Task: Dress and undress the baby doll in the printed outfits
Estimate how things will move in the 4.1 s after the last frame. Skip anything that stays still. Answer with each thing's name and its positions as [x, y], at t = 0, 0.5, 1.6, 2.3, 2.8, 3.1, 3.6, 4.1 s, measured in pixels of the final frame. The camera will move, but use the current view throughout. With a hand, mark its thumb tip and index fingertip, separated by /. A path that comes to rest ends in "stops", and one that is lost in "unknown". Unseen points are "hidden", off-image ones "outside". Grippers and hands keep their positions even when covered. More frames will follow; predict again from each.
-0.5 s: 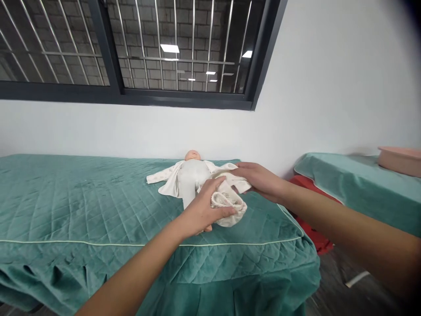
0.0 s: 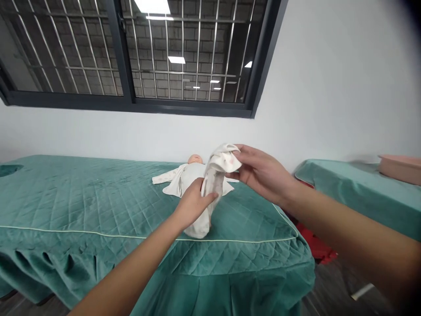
white printed baby pants: [212, 184] [230, 176] [223, 221] [221, 228] [204, 212] [202, 201] [202, 198] [206, 200]
left hand: [216, 193]/[212, 184] [187, 178]/[180, 173] [211, 183]/[211, 181] [218, 176]/[215, 175] [212, 191]/[217, 187] [201, 171]/[207, 170] [203, 187]/[207, 182] [206, 195]/[212, 193]
right hand: [234, 151]/[228, 151] [271, 178]/[263, 169] [231, 168]/[237, 164] [212, 167]/[220, 164] [218, 150]/[218, 160] [204, 190]/[200, 191] [208, 172]/[200, 174] [210, 168]/[200, 176]

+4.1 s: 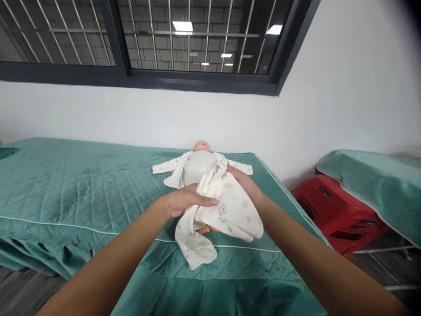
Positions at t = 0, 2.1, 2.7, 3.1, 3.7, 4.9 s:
white printed baby pants: [216, 209] [209, 232] [203, 208] [199, 207] [191, 207] [199, 202]
left hand: [216, 200]/[222, 194] [221, 215]/[226, 207] [214, 186]/[215, 178] [205, 185]/[205, 181] [187, 186]/[190, 183] [194, 192]/[197, 184]
right hand: [223, 161]/[208, 170] [228, 210]/[223, 199] [228, 192]/[226, 185] [227, 193]/[229, 181] [194, 190]/[199, 188] [195, 177]/[193, 177]

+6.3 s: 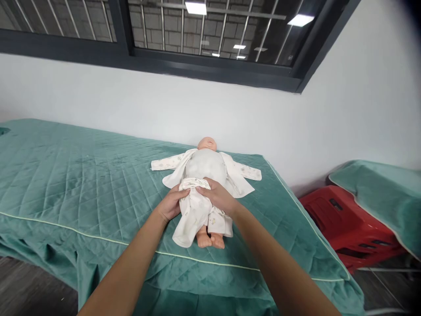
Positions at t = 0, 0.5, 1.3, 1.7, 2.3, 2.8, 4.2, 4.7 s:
white printed baby pants: [199, 211] [204, 210] [218, 237] [208, 241] [205, 228] [203, 205] [207, 210] [204, 211]
left hand: [193, 191]/[197, 183] [200, 186]/[202, 182] [214, 253]/[208, 247] [190, 242]/[186, 243] [184, 206]/[185, 204] [184, 180]/[189, 177] [188, 187]/[179, 196] [192, 187]/[192, 180]
right hand: [196, 186]/[195, 187] [200, 188]/[195, 185] [207, 216]/[207, 214] [203, 223]/[206, 218] [204, 209]/[202, 204] [205, 190]/[204, 190] [224, 193]/[223, 191] [217, 201]/[215, 198]

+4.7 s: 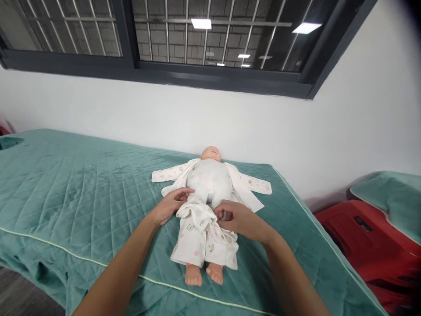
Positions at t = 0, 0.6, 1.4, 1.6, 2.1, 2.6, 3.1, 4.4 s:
white printed baby pants: [205, 233] [207, 227] [207, 216] [208, 213] [207, 218] [209, 220] stops
left hand: [192, 203]/[193, 194] [191, 198]/[189, 200] [200, 176]/[196, 182] [193, 170]/[190, 178] [193, 173]/[189, 181] [190, 192]/[188, 189] [191, 188]/[189, 189] [191, 189]/[193, 186]
right hand: [220, 222]/[217, 218] [221, 189]/[221, 187] [222, 188]/[220, 185] [232, 184]/[232, 184] [230, 185]/[231, 186] [228, 195]/[231, 193] [228, 194]/[231, 192] [229, 191]/[228, 185]

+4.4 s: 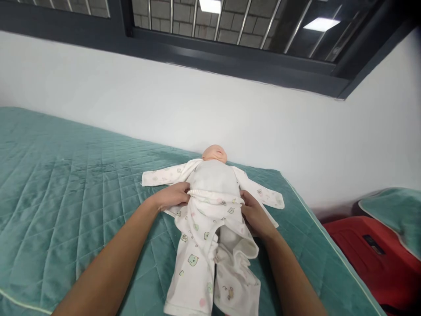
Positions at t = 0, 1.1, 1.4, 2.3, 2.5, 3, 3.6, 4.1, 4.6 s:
white printed baby pants: [213, 245] [214, 244] [213, 245] [213, 249] [213, 239] [213, 230] [212, 240] [214, 237] [214, 235]
left hand: [189, 201]/[192, 197] [191, 193]/[194, 191] [187, 182]/[190, 181] [205, 196]/[197, 196] [205, 175]/[198, 178] [199, 172]/[195, 176] [187, 189]/[191, 187] [192, 190]/[194, 191] [200, 184]/[202, 183]
right hand: [237, 207]/[235, 198] [237, 199]/[233, 198] [238, 197]/[237, 198] [232, 203]/[237, 205] [230, 184]/[234, 189] [239, 177]/[242, 184] [238, 202]/[236, 198] [236, 201]/[232, 201] [234, 196]/[228, 190]

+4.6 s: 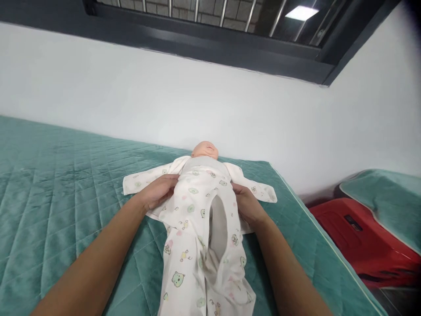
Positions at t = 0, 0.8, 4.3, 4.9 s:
left hand: [186, 184]/[190, 183] [189, 189]/[193, 184] [192, 179]/[193, 174] [178, 169]/[179, 171]
right hand: [224, 194]/[218, 188] [224, 197]/[218, 191] [224, 183]/[221, 179] [226, 179]/[227, 177]

